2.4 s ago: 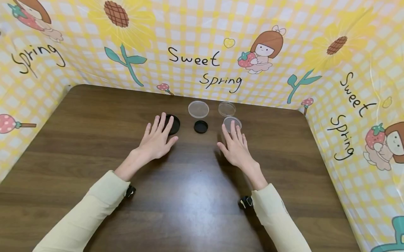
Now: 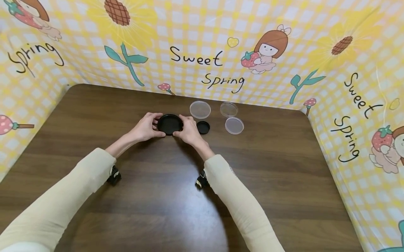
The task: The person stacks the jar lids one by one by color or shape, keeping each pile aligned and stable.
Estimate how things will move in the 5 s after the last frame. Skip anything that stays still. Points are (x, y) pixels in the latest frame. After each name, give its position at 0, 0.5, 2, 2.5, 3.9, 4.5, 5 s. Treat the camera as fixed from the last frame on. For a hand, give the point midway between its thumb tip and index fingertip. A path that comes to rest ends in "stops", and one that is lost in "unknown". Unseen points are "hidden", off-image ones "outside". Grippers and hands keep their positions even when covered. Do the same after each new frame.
large black lid: (169, 125) (169, 125) (177, 143) (179, 150) stops
left hand: (157, 124) (158, 126) (165, 142) (167, 150) (167, 151) (166, 152) (166, 148)
right hand: (170, 123) (170, 125) (178, 142) (180, 150) stops

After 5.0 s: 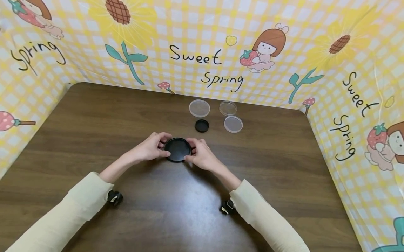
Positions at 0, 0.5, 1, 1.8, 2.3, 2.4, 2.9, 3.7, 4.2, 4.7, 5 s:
small black lid: (202, 126) (202, 126) (202, 126) (202, 125) (202, 124) (202, 124) (202, 125) (200, 127) (194, 133) (185, 140) (178, 144)
left hand: (165, 145) (169, 137) (184, 128) (194, 125) (193, 124) (193, 124) (193, 125) (192, 127) (186, 132) (177, 139) (171, 143)
right hand: (180, 148) (187, 140) (196, 129) (200, 125) (198, 125) (198, 125) (198, 125) (196, 127) (190, 132) (181, 139) (176, 144)

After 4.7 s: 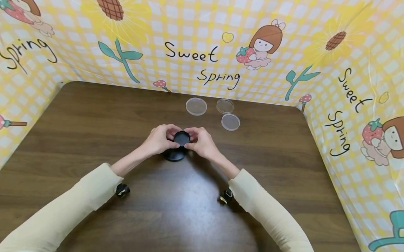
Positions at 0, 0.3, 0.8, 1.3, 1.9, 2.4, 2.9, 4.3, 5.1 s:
small black lid: (182, 139) (175, 143) (175, 147) stops
left hand: (174, 138) (168, 143) (167, 146) (166, 147) (165, 147) (165, 146) (160, 136) (180, 103) (185, 105)
right hand: (178, 138) (173, 143) (172, 146) (172, 147) (172, 147) (172, 145) (178, 135) (196, 107) (195, 106)

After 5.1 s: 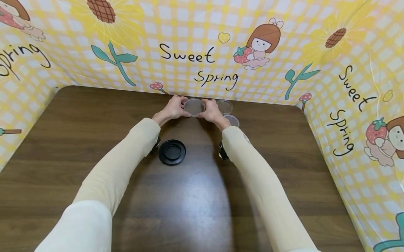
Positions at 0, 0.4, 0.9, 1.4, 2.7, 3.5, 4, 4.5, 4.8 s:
large translucent lid: (194, 107) (193, 108) (194, 112) (195, 118) (204, 142) (213, 154) (219, 155) stops
left hand: (182, 107) (183, 109) (183, 113) (184, 117) (191, 142) (202, 153) (207, 155) stops
right hand: (193, 108) (192, 109) (194, 112) (195, 117) (203, 142) (213, 154) (218, 155) stops

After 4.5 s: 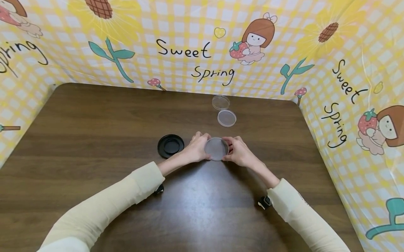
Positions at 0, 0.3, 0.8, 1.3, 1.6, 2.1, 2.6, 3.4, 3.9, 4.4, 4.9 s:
medium translucent lid: (227, 118) (227, 118) (227, 118) (227, 118) (227, 118) (227, 117) (227, 117) (226, 118) (226, 122) (223, 130) (219, 140)
left hand: (205, 148) (204, 148) (204, 145) (208, 134) (212, 123) (215, 116) (216, 118) (216, 117) (215, 121) (213, 128) (208, 138)
right hand: (216, 148) (216, 148) (216, 148) (223, 134) (227, 124) (226, 118) (224, 119) (224, 120) (223, 122) (221, 131) (217, 141)

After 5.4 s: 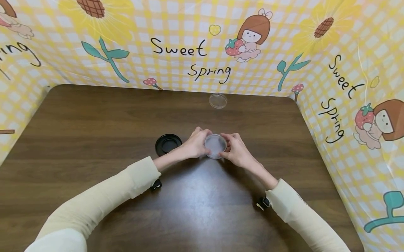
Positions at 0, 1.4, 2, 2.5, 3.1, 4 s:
left hand: (205, 143) (205, 145) (205, 144) (206, 133) (205, 106) (208, 101)
right hand: (213, 145) (212, 146) (213, 145) (217, 130) (215, 112) (213, 100)

